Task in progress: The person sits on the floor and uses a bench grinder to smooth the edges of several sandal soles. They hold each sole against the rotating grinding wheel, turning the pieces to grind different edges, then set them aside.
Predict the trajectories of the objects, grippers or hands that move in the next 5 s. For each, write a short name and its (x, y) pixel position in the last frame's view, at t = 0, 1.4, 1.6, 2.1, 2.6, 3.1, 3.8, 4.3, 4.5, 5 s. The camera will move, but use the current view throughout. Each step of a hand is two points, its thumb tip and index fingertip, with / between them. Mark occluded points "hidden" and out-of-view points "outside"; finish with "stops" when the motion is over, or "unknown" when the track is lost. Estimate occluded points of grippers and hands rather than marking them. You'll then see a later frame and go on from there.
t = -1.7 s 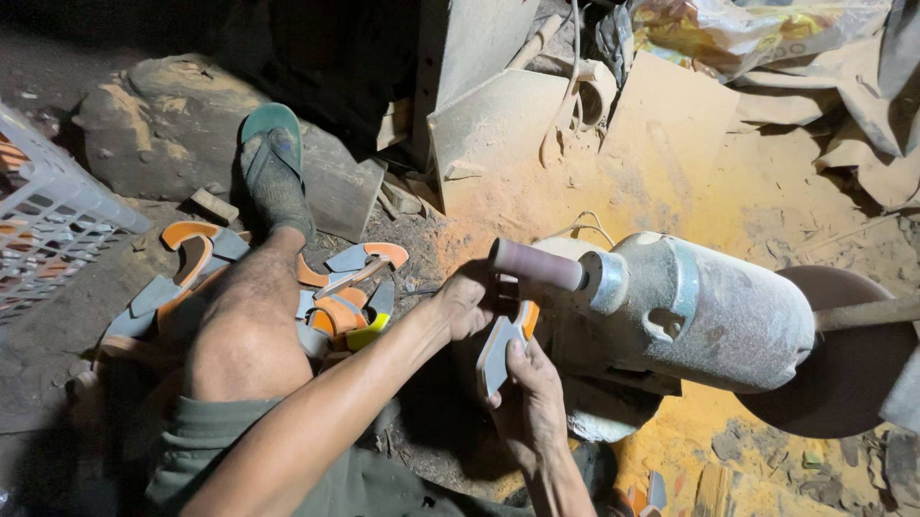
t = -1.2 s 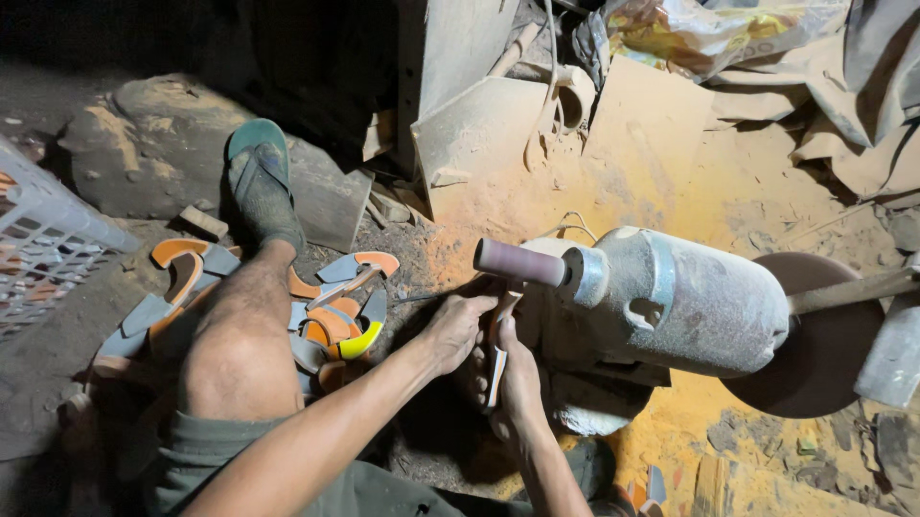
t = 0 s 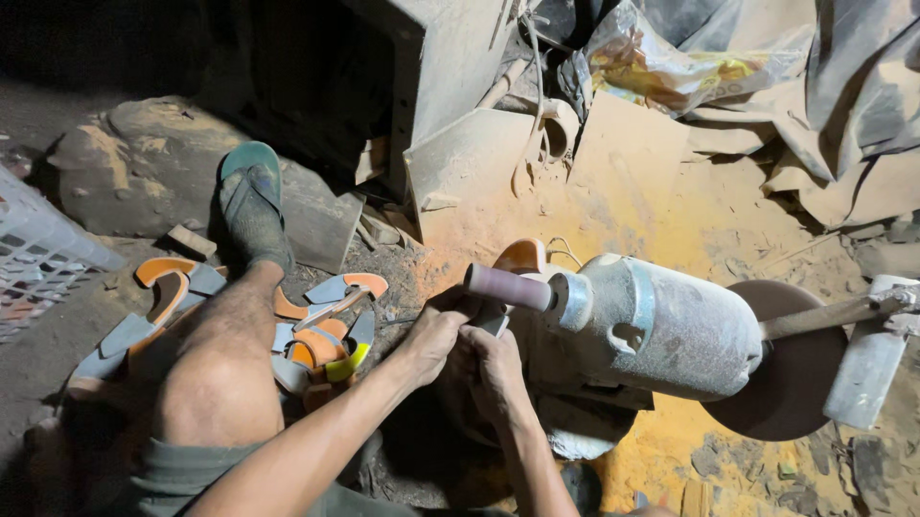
orange and gray curved sole piece: (503, 299) (504, 309) (494, 303) (496, 259) (499, 305) (472, 339) (496, 329) (502, 318) (500, 317) (495, 334)
left hand: (468, 314)/(486, 301) (478, 306)/(493, 306) (482, 299)/(498, 301) (482, 301)/(495, 296) (482, 312)/(493, 312) (443, 337)/(462, 317) (488, 315)/(498, 307) (491, 287)/(506, 271) (492, 287)/(506, 270) (488, 302)/(498, 294)
right hand: (465, 330)/(474, 342) (470, 329)/(472, 346) (480, 333)/(491, 341) (489, 324)/(499, 335) (484, 333)/(487, 338) (498, 351)/(487, 358) (469, 330)/(473, 352) (476, 323)/(479, 344) (474, 321)/(481, 343) (467, 332)/(470, 349)

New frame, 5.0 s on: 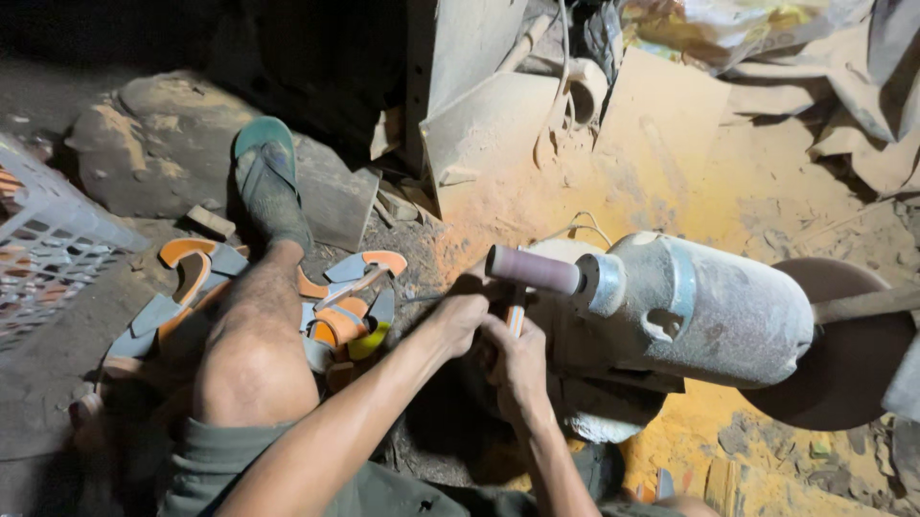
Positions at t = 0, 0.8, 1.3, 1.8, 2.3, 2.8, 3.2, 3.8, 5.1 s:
orange and gray curved sole piece: (516, 316) (523, 306) (523, 310) (520, 331) (521, 299) (519, 320) (518, 337) (517, 314) (518, 338)
left hand: (509, 282)/(520, 274) (502, 288)/(505, 293) (501, 293)/(504, 298) (512, 309)/(527, 307) (504, 265)/(516, 261) (512, 293)/(523, 307) (511, 301)/(519, 305) (507, 257)/(523, 245) (511, 259)/(524, 266)
right hand: (488, 314)/(490, 332) (497, 316)/(491, 331) (496, 318)/(493, 334) (486, 365)/(491, 387) (505, 309)/(516, 331) (503, 344)/(511, 358) (491, 342)/(493, 363) (499, 303)/(504, 322) (519, 299)/(510, 310)

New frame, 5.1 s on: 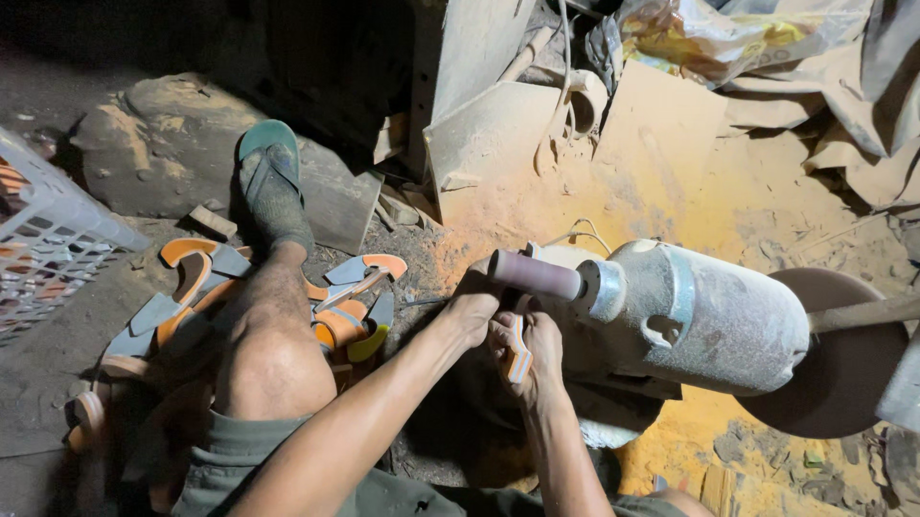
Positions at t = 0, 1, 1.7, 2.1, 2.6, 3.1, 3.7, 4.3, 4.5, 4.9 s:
orange and gray curved sole piece: (517, 345) (513, 356) (513, 375) (516, 348) (518, 354) (517, 371) (514, 343) (509, 345) (506, 362) (494, 389)
left hand: (511, 266)/(523, 273) (507, 303)/(506, 322) (511, 309)/(529, 324) (509, 285)/(518, 293) (509, 289)/(518, 300) (509, 319)/(529, 312) (496, 285)/(515, 279) (500, 272)/(515, 274) (504, 299)/(500, 322) (479, 333)/(489, 327)
right hand: (518, 306)/(509, 317) (534, 315)/(506, 348) (535, 339)/(513, 352) (531, 305)/(522, 314) (536, 307)/(526, 323) (535, 339)/(513, 351) (509, 307)/(501, 328) (507, 308)/(498, 321) (503, 331)/(493, 350) (504, 366)/(495, 377)

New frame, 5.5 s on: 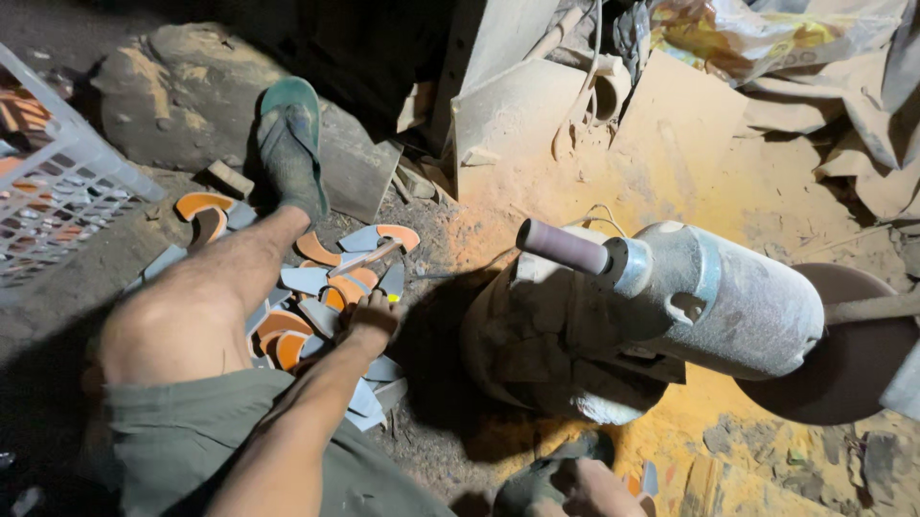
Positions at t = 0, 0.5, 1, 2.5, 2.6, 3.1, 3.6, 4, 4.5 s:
yellow and gray curved sole piece: (391, 294) (488, 350) (530, 309) (537, 266) (538, 247) (544, 224) (531, 294) (532, 310) (538, 298)
left hand: (390, 321)/(392, 311) (485, 313)/(473, 314) (522, 282)/(537, 285) (524, 234)/(531, 229) (524, 221)/(533, 221) (530, 209)/(539, 215) (521, 262)/(531, 262) (527, 278)/(537, 291) (537, 284)/(543, 277)
right hand: (559, 481)/(568, 468) (482, 397)/(507, 341) (493, 345)/(493, 327) (507, 299)/(511, 317) (510, 294)/(511, 312) (515, 289)/(512, 295) (502, 319)/(503, 320) (493, 339)/(497, 332) (469, 323)/(469, 308)

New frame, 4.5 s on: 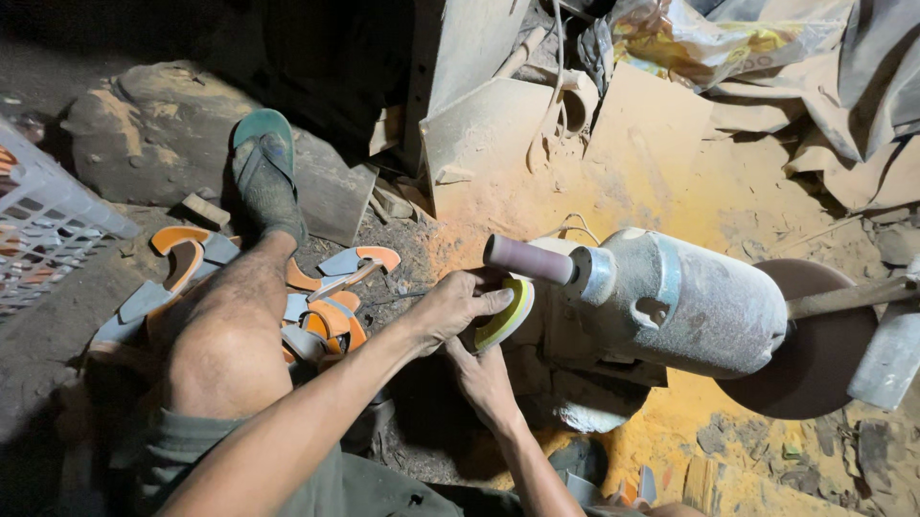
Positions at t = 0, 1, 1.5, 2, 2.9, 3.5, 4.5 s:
yellow and gray curved sole piece: (510, 313) (511, 239) (516, 245) (506, 318) (506, 285) (511, 243) (507, 331)
left hand: (513, 298)/(521, 290) (499, 221)/(501, 227) (503, 233)/(508, 237) (502, 293)/(512, 285) (492, 245)/(503, 248) (501, 227)/(504, 235) (496, 294)/(520, 306)
right hand: (452, 340)/(452, 324) (479, 302)/(469, 316) (480, 310)/(477, 316) (444, 351)/(442, 341) (466, 310)/(465, 311) (471, 296)/(464, 302) (524, 353)/(518, 368)

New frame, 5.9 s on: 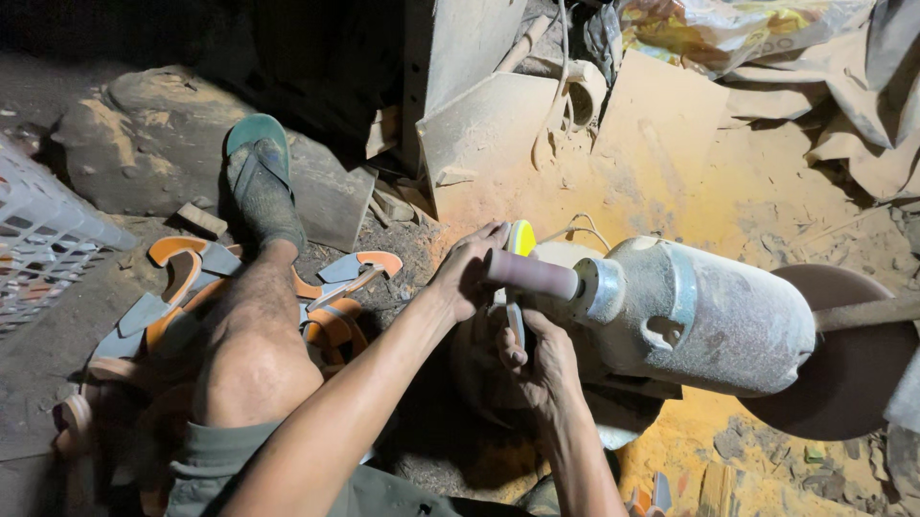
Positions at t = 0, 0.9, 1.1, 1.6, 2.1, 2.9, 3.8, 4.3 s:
yellow and gray curved sole piece: (516, 294) (517, 336) (518, 339) (513, 344) (511, 329) (511, 333) (511, 351) (501, 344)
left hand: (502, 226)/(517, 226) (497, 282)/(516, 278) (497, 296)/(513, 292) (501, 307)/(526, 304) (496, 257)/(515, 264) (502, 279)/(520, 277) (499, 307)/(510, 317) (495, 306)/(497, 326)
right hand: (528, 311)/(512, 318) (536, 338)/(524, 364) (539, 349)/(526, 363) (529, 366)/(522, 384) (525, 325)/(506, 350) (527, 333)/(509, 354) (520, 336)/(510, 360) (518, 317)/(487, 334)

